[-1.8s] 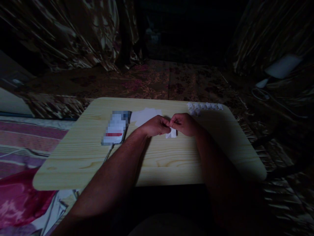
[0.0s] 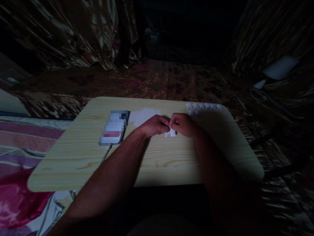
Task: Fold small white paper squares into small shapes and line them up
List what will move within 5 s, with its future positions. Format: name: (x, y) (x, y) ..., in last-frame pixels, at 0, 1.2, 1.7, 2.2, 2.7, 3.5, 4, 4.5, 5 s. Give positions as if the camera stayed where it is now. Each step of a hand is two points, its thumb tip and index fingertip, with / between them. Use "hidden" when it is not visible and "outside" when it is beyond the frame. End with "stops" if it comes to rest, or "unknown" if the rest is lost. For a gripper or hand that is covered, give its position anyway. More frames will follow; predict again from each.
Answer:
small folded white paper: (171, 132) (171, 131) (171, 126) (169, 122) (168, 119) (168, 114) stops
left hand: (169, 131)/(168, 131) (170, 130)/(169, 129) (173, 126)/(171, 125) (172, 122)/(170, 121) (172, 122)/(170, 120) (170, 115)/(166, 111) (171, 118)/(168, 119) stops
right hand: (171, 126)/(171, 125) (172, 125)/(172, 121) (173, 121)/(174, 115) (173, 118)/(175, 113) (173, 116)/(175, 112) (172, 118)/(173, 119) (172, 118)/(174, 119) (172, 118)/(173, 120) (172, 118)/(171, 119)

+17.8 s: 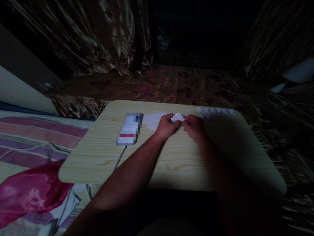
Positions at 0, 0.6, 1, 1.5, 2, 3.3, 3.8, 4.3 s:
left hand: (181, 122)/(180, 123) (182, 121)/(180, 120) (182, 121)/(180, 120) (183, 120)/(181, 120) (183, 119)/(181, 119) (184, 120)/(180, 122) (180, 115)/(177, 119) (181, 116)/(177, 119)

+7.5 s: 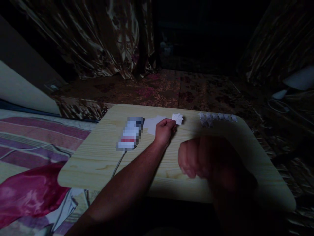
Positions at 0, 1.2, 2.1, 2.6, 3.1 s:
right hand: (239, 200)/(212, 180) (179, 144)/(182, 139) (182, 118)/(181, 118) (180, 124)/(181, 127) (180, 122)/(181, 126)

